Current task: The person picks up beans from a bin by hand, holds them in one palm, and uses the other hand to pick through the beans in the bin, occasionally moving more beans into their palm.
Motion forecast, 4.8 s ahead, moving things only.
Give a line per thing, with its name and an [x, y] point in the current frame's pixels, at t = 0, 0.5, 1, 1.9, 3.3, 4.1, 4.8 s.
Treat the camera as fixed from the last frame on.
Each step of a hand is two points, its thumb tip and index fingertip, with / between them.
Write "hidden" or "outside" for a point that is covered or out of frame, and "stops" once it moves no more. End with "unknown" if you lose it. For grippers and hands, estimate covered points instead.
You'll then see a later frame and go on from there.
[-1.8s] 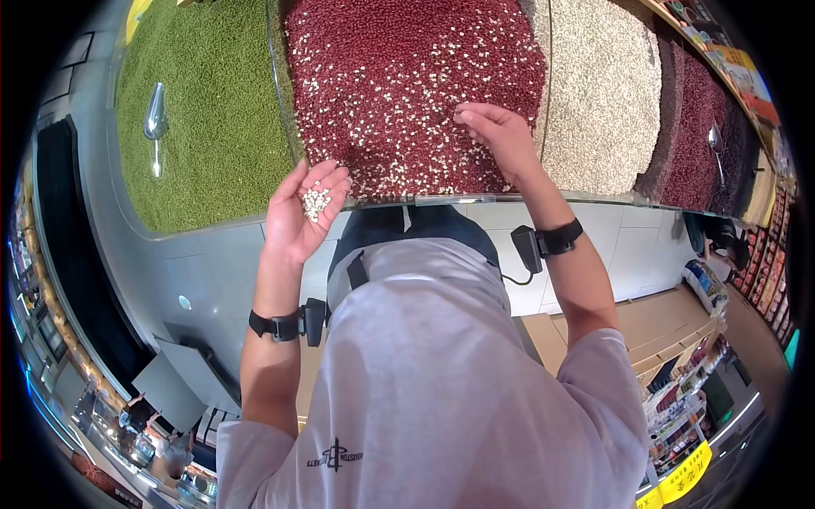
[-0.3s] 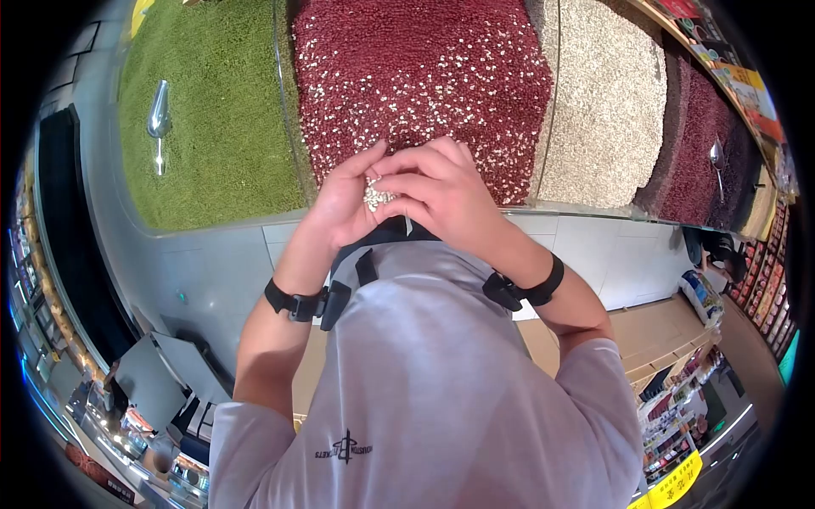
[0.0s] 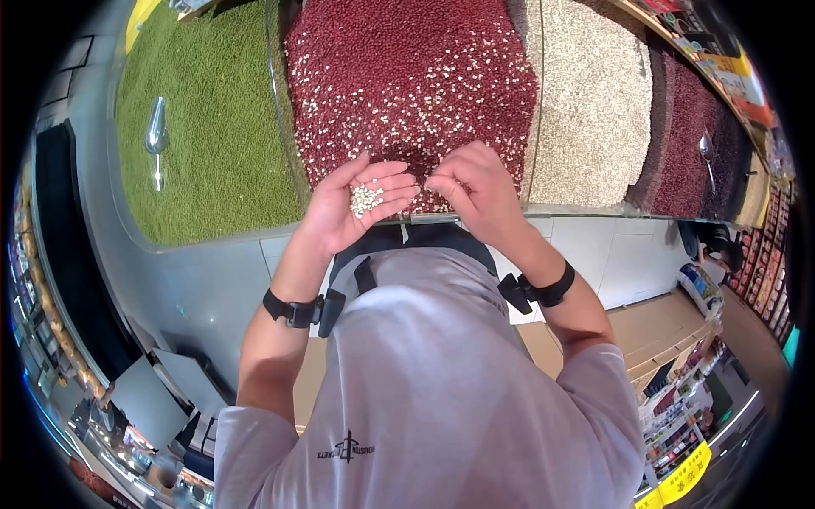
handful of white beans: [364, 199] [341, 210] [332, 217] [341, 220] [367, 209] [341, 202] [325, 212]
left hand: [362, 149]/[401, 164] [334, 161]/[359, 179] [320, 171]/[351, 181] [330, 171]/[364, 181] [360, 166]/[395, 175] [331, 160]/[365, 167] [314, 174]/[346, 175]
right hand: [434, 181]/[441, 180] [482, 123]/[487, 117] [463, 96]/[470, 91] [504, 105]/[494, 107] [474, 100]/[466, 93] [448, 108]/[443, 102] [420, 107]/[416, 100]

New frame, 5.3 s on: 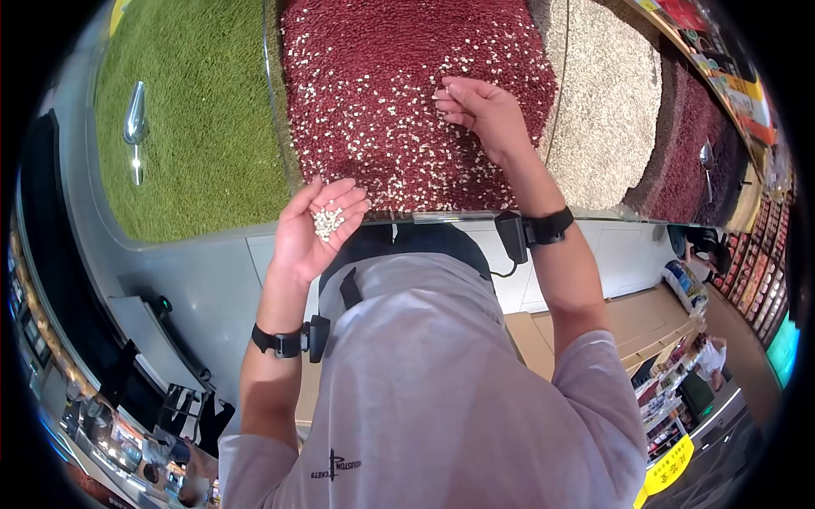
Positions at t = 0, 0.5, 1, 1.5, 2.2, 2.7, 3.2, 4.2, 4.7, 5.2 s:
handful of white beans: [327, 221] [334, 226] [340, 226] [344, 228] [349, 227] [347, 227] [339, 230] [345, 220] [313, 228] [305, 224]
left hand: [313, 176]/[349, 179] [321, 179]/[357, 182] [325, 177]/[363, 180] [329, 177]/[366, 182] [335, 178]/[370, 183] [331, 177]/[370, 183] [323, 181]/[362, 187] [330, 168]/[371, 176] [303, 185]/[336, 173] [297, 185]/[325, 169]
right hand: [456, 83]/[446, 79] [465, 84]/[446, 81] [463, 87]/[449, 79] [471, 84]/[455, 85] [484, 88]/[453, 88] [475, 94]/[452, 88] [481, 99]/[450, 91] [500, 119]/[495, 106] [449, 66]/[457, 53] [443, 72]/[442, 59]

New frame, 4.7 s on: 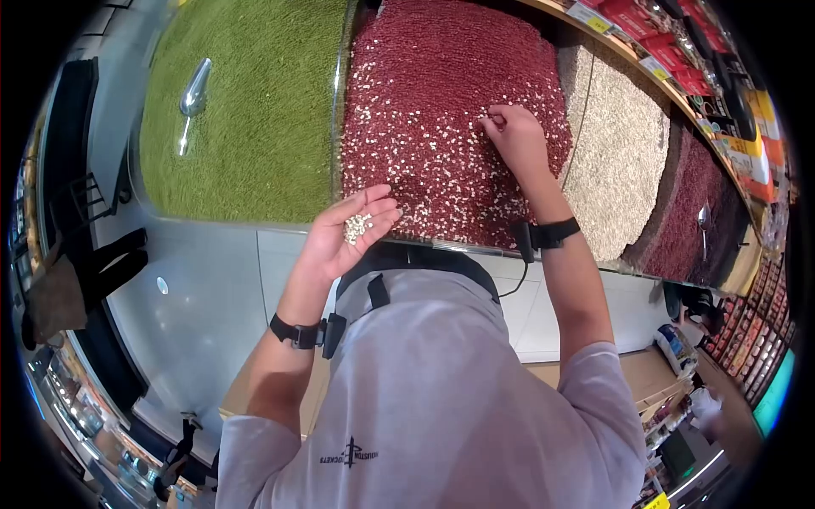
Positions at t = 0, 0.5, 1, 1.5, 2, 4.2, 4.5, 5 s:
handful of white beans: [357, 227] [349, 223] [356, 225] [366, 235] [388, 240] hidden [352, 239] [359, 230]
left hand: [357, 189]/[384, 185] [350, 188]/[375, 181] [359, 191]/[384, 184] [369, 201]/[394, 194] [391, 202]/[418, 203] unknown
right hand: [486, 116]/[495, 106] [481, 120]/[482, 109] [513, 123]/[499, 111] [513, 142]/[504, 127] [447, 219]/[423, 194] unknown

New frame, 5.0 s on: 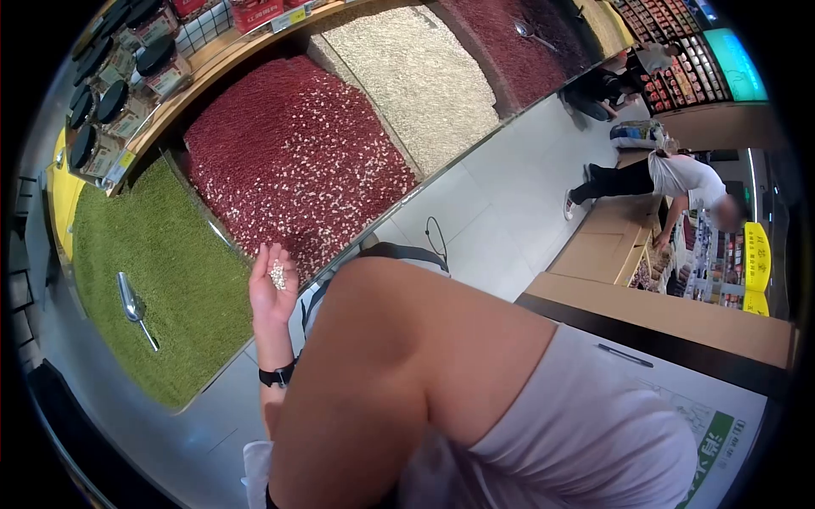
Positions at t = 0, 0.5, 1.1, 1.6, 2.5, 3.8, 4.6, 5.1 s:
handful of white beans: [278, 275] [270, 271] [268, 264] [267, 257] [261, 259] [264, 245] [343, 183] [293, 227]

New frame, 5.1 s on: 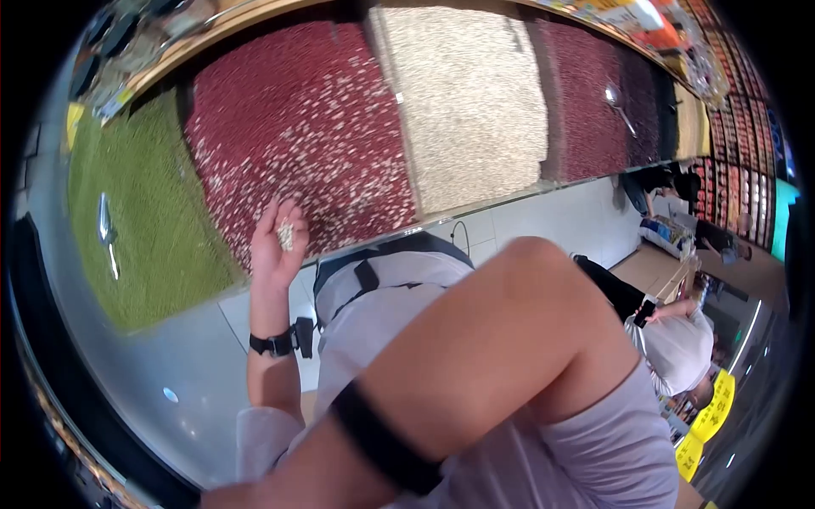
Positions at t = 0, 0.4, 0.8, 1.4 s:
handful of white beans: [258, 239] [219, 253] [208, 274] [231, 274]

